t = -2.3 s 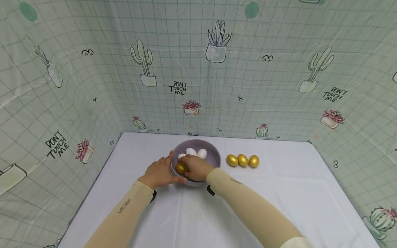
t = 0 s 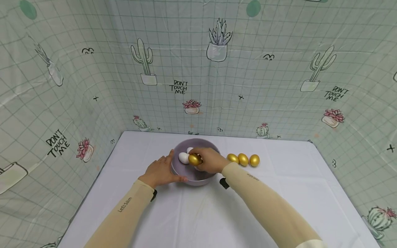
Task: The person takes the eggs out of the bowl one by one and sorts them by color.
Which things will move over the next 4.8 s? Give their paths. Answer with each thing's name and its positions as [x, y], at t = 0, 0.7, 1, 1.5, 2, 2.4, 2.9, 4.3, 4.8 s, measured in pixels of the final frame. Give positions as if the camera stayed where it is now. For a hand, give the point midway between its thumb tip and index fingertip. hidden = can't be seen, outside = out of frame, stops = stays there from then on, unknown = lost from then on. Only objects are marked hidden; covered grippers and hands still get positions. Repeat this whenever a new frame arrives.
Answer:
golden egg: [194, 160] [213, 153] [219, 152] [234, 150] [247, 151] [258, 151] [265, 156] [264, 160] [263, 161]
right hand: [195, 159] [213, 153] [218, 152] [234, 151] [248, 151] [257, 150] [264, 154] [263, 159] [265, 159]

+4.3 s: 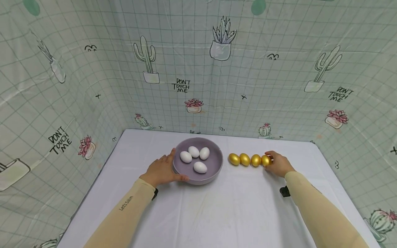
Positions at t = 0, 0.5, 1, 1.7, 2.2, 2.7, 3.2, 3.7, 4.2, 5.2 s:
right hand: [265, 160] [267, 159] [267, 151] [233, 146] [212, 152] [203, 159] [201, 162] [199, 164] stops

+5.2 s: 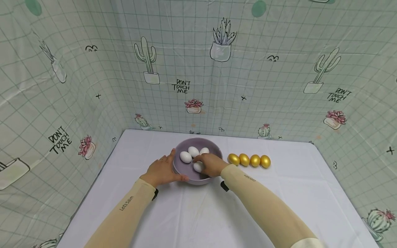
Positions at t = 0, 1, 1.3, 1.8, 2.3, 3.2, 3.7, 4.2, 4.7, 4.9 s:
white egg: [198, 166] [209, 152] [222, 153] [236, 160] [239, 168] [236, 173] stops
right hand: [198, 166] [210, 150] [222, 152] [236, 159] [238, 167] [236, 171] [236, 171] [237, 170] [241, 162] [238, 158]

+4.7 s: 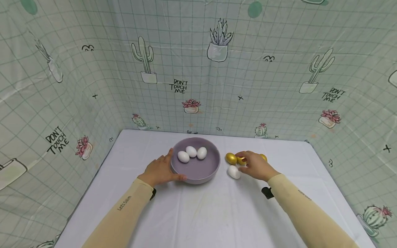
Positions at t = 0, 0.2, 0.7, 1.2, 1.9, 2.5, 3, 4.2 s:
right hand: [238, 161] [235, 157] [220, 151] [204, 150] [201, 151] [199, 157] [199, 158] [201, 155]

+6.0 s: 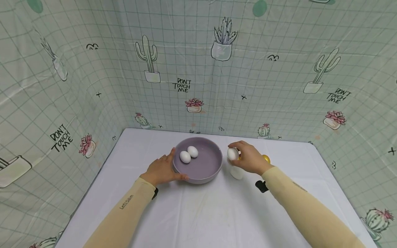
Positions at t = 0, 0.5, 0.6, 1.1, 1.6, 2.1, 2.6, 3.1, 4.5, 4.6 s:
white egg: [233, 154] [244, 159] [246, 161] [248, 169] [247, 172] [247, 173] [248, 174] [247, 174] hidden hidden
right hand: [231, 153] [243, 159] [245, 160] [247, 168] [246, 171] [246, 173] [247, 173] [248, 169] [210, 146] [207, 146]

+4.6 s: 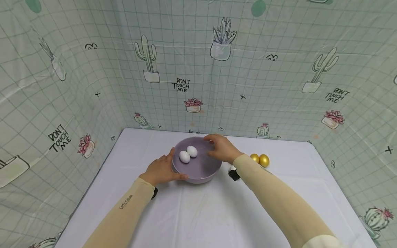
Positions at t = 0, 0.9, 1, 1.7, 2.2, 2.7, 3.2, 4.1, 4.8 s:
white egg: [192, 152] [192, 152] [192, 152] [192, 151] [191, 151] [191, 152] [192, 151] [206, 141] [229, 146]
right hand: [207, 146] [195, 146] [195, 146] [192, 145] [190, 148] [190, 152] [192, 152] [205, 141] [228, 147]

